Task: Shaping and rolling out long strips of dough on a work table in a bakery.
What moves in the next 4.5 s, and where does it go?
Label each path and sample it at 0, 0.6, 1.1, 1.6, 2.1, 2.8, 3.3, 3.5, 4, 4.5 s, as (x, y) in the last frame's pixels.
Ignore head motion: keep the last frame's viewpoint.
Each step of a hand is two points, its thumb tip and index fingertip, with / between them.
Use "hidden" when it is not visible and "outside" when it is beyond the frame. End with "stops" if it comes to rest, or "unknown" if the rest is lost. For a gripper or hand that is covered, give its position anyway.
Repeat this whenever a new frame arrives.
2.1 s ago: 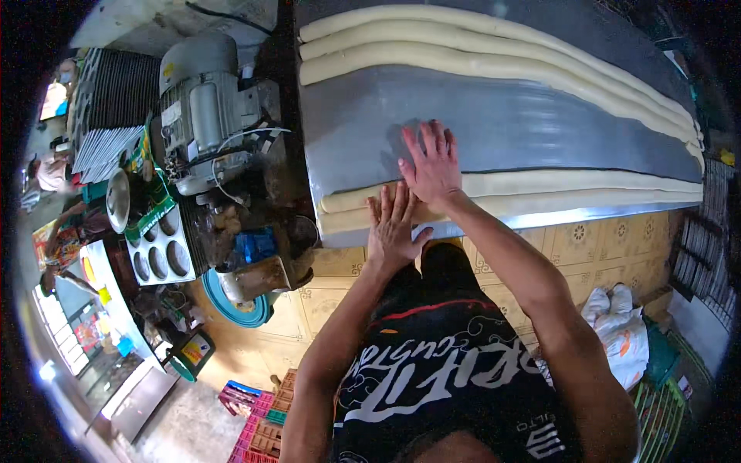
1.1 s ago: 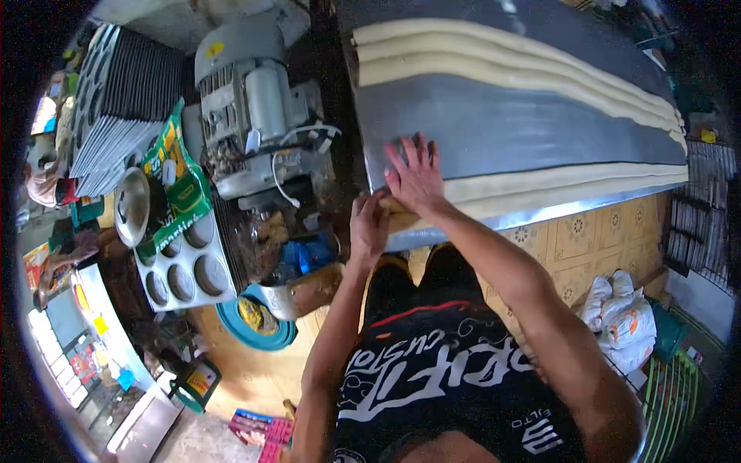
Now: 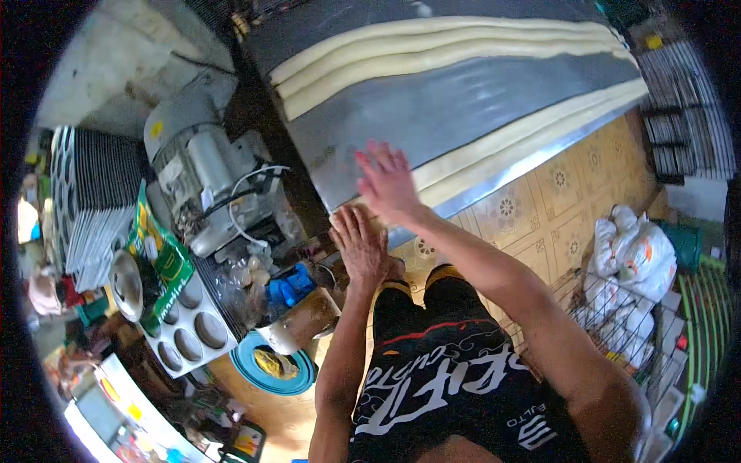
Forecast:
knife with a blue and white handle: hidden hidden (624, 39) (624, 39) (624, 39) (624, 39) (614, 38) (627, 49) (646, 91) (642, 85)
left hand: (377, 234)/(353, 211) (385, 234)/(364, 212) (496, 138)/(483, 114) (580, 84)/(575, 65) (573, 79)/(562, 67) (588, 84)/(582, 72) (596, 84)/(590, 73) (625, 90)/(622, 77) (642, 92)/(638, 80) (643, 91)/(641, 81)
right hand: (360, 183)/(355, 159) (491, 245)/(481, 244) (587, 239)/(582, 236) (599, 254)/(595, 252) (622, 213)/(619, 213) (643, 85)/(640, 77) (618, 44)/(616, 42) (632, 61)/(629, 57) (651, 105)/(648, 100) (648, 100)/(643, 89)

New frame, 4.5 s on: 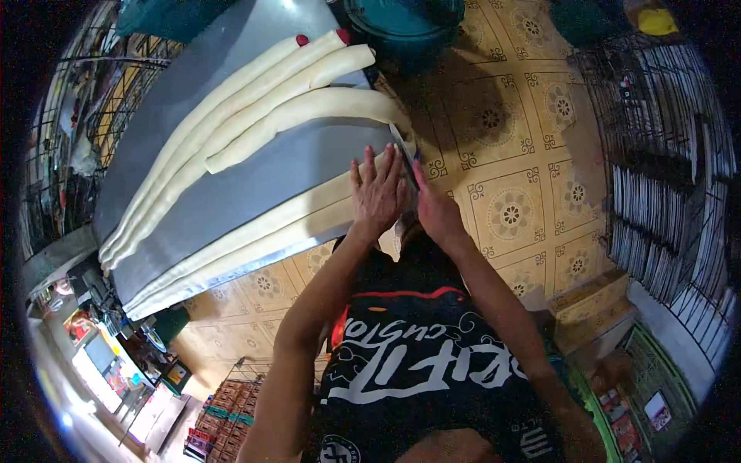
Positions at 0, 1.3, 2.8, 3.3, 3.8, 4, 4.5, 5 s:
knife with a blue and white handle: (406, 159) (218, 101) stops
short dough strip: (303, 109) (303, 109) (317, 117) (237, 249) (149, 169) (142, 155) stops
long dough strip: (189, 174) (189, 174) (189, 174) (189, 174) (189, 174) (189, 174) (230, 161) (203, 172)
left hand: (403, 181)/(397, 149) (300, 220)/(284, 196) (317, 195)/(287, 174) (225, 164)/(239, 152) (108, 216)/(110, 206) (145, 209)/(147, 202) (243, 196)/(248, 186) (246, 164)/(270, 161)
right hand: (423, 203)/(418, 169) (424, 172)/(426, 162) (428, 121)/(430, 116) (191, 288)/(140, 236) (137, 136)/(118, 131) (197, 136)/(183, 121) (370, 76)/(370, 53) (352, 211)/(344, 189)

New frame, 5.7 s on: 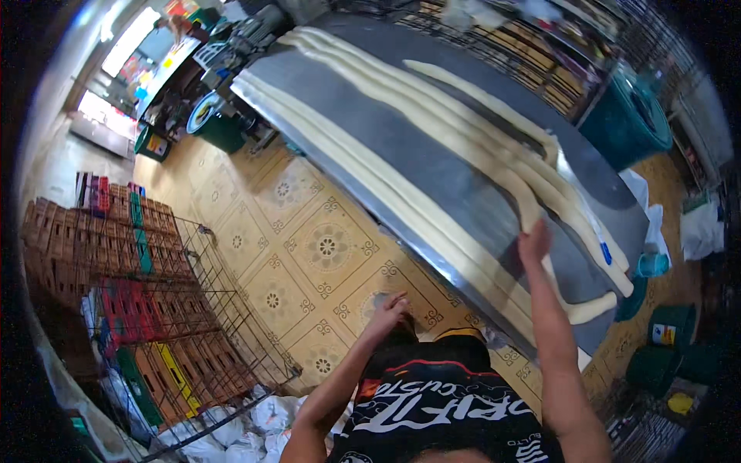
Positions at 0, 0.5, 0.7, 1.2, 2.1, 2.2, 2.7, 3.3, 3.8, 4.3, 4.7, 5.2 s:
long dough strip: (469, 150) (432, 124) (432, 124) (432, 124) (417, 146) (409, 138) (411, 138) (401, 139) (401, 142) (411, 144) (412, 146) (404, 137)
left hand: (405, 301)/(407, 293) (291, 259)/(296, 257) (294, 232)/(300, 229) (258, 166)/(264, 168) (295, 46)/(293, 48) (285, 44)/(282, 43) (266, 81)/(272, 64) (280, 106)/(291, 95) (289, 88)/(299, 76) (290, 74)/(302, 64) (290, 70)/(293, 57) (273, 86)/(281, 76)
right hand: (523, 232)/(540, 217) (478, 214)/(486, 198) (424, 175)/(432, 161) (323, 111)/(328, 99) (316, 72)/(323, 58) (315, 72)/(321, 60) (305, 77)/(309, 70) (286, 109)/(295, 94) (290, 91)/(302, 84) (295, 80)/(306, 70) (293, 72)/(305, 63) (274, 91)/(284, 78)

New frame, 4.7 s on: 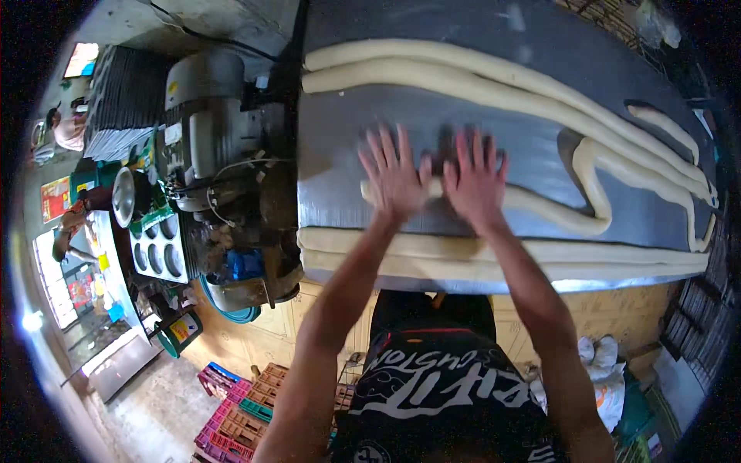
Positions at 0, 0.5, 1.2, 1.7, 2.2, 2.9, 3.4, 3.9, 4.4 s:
long dough strip: (585, 159) (583, 156) (590, 153) (591, 155) (573, 146) (569, 146) (597, 162) (597, 158) (578, 152)
left hand: (426, 161)/(399, 129) (418, 213)/(398, 180) (398, 147)/(375, 115) (386, 213)/(386, 191) (356, 188)/(358, 185) (265, 200)/(256, 190) (376, 135)/(362, 102) (365, 136)/(353, 105) (326, 217)/(330, 198)
right hand: (449, 164)/(464, 134) (420, 217)/(422, 183) (414, 158)/(418, 126) (412, 220)/(414, 195) (417, 225)/(420, 205) (581, 239)/(585, 217) (427, 164)/(438, 135) (386, 159)/(398, 128) (411, 227)/(409, 206)

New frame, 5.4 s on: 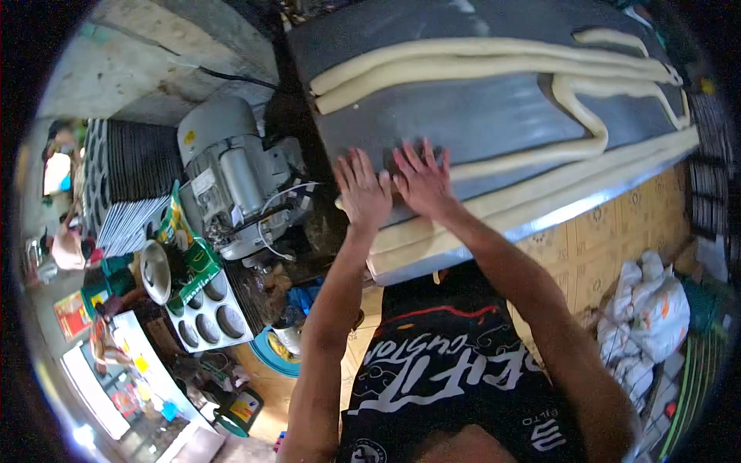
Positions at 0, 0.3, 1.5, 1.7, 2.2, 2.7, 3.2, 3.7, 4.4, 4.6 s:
left hand: (385, 184)/(369, 159) (407, 236)/(397, 208) (486, 193)/(472, 170) (465, 189)/(446, 165) (391, 213)/(380, 189) (390, 235)/(383, 217) (518, 169)/(507, 145) (515, 173)/(501, 147) (403, 232)/(398, 211) (380, 245)/(375, 222)
right hand: (394, 190)/(396, 162) (421, 235)/(418, 207) (496, 194)/(488, 165) (491, 176)/(486, 149) (466, 188)/(458, 165) (431, 227)/(421, 209) (526, 166)/(520, 140) (531, 157)/(525, 131) (488, 205)/(478, 188) (440, 225)/(428, 207)

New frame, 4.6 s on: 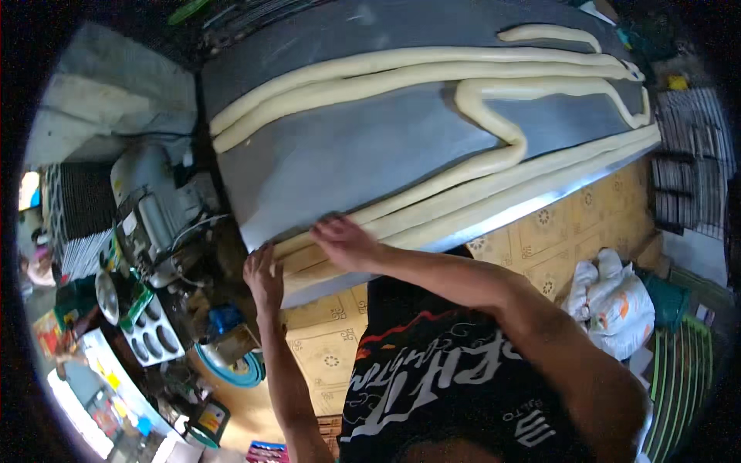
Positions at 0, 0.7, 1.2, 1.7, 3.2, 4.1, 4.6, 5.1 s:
long dough strip: (469, 97) (475, 102) (495, 96) (512, 98) (530, 95) (544, 87) (548, 89) (542, 94)
left hand: (282, 266)/(274, 246) (462, 189)/(455, 169) (463, 188)/(457, 167) (466, 161)/(450, 137) (502, 175)/(496, 160) (508, 144)/(494, 122) (479, 158)/(468, 132) (463, 197)/(451, 172)
right hand: (334, 247)/(319, 231) (505, 131)/(502, 118) (523, 160)/(514, 145) (481, 157)/(475, 132) (566, 119)/(565, 104) (517, 148)/(512, 123) (491, 155)/(489, 126) (520, 180)/(514, 155)

